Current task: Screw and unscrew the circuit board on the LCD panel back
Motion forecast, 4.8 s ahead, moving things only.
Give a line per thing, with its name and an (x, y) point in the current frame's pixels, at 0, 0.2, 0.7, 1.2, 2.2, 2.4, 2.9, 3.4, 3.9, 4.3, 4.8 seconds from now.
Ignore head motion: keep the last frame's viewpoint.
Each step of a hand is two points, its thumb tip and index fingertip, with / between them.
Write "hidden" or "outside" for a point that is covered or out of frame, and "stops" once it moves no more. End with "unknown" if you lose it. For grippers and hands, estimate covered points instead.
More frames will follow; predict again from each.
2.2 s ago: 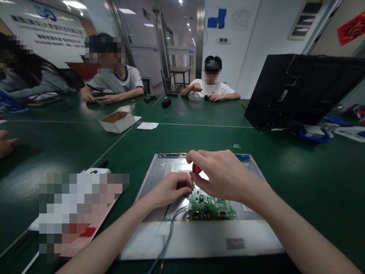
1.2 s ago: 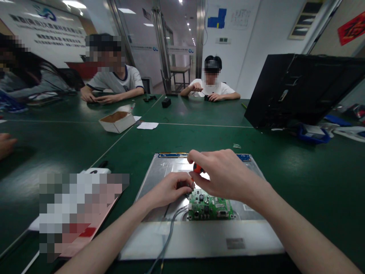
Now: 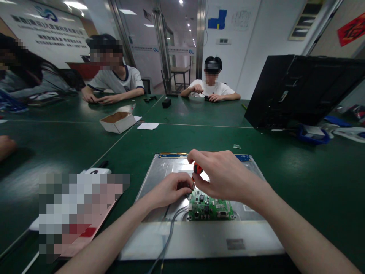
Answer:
red and black screwdriver: (197, 170) (198, 169) (197, 170) (198, 169) (205, 161) (207, 159) (211, 164) (213, 166) (210, 171) (211, 174) (198, 197)
left hand: (191, 191)/(191, 192) (192, 191)/(191, 192) (192, 191)/(192, 192) (191, 191)/(193, 191) (185, 180)/(186, 184) (185, 179)/(187, 183) (189, 215)/(193, 221) (187, 221)/(191, 224) (189, 219)/(191, 223) (188, 218)/(192, 222) (187, 220)/(191, 221)
right hand: (196, 175)/(194, 169) (197, 175)/(194, 167) (195, 176)/(191, 168) (195, 172)/(193, 167) (202, 166)/(199, 157) (202, 166)/(201, 157) (206, 170)/(205, 162) (206, 173)/(204, 164) (205, 178)/(202, 171) (207, 181)/(202, 174) (196, 205)/(193, 200)

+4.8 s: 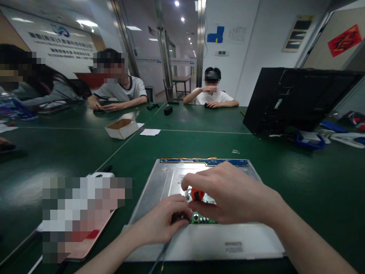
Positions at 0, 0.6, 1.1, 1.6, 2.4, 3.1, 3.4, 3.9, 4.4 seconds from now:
red and black screwdriver: (196, 196) (193, 199) (193, 199) (191, 203) (195, 200) (195, 199) (194, 202) (196, 200) (196, 199)
right hand: (195, 203)/(192, 199) (189, 206)/(189, 200) (190, 207)/(192, 202) (187, 208)/(190, 204) (191, 207)/(195, 201) (190, 205)/(196, 199) (195, 211)/(195, 204) (197, 211)/(198, 204) (194, 209)/(196, 201)

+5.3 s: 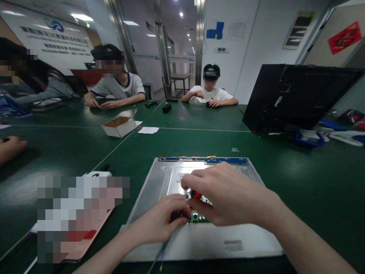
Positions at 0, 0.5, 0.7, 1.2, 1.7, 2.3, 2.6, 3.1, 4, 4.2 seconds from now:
right hand: (193, 202)/(193, 198) (197, 203)/(195, 198) (192, 202)/(196, 200) (195, 203)/(197, 200) (196, 202)/(196, 197) (196, 200)/(196, 197) (200, 208)/(194, 200) (199, 211)/(195, 201) (192, 201)/(193, 196) (194, 205)/(193, 197)

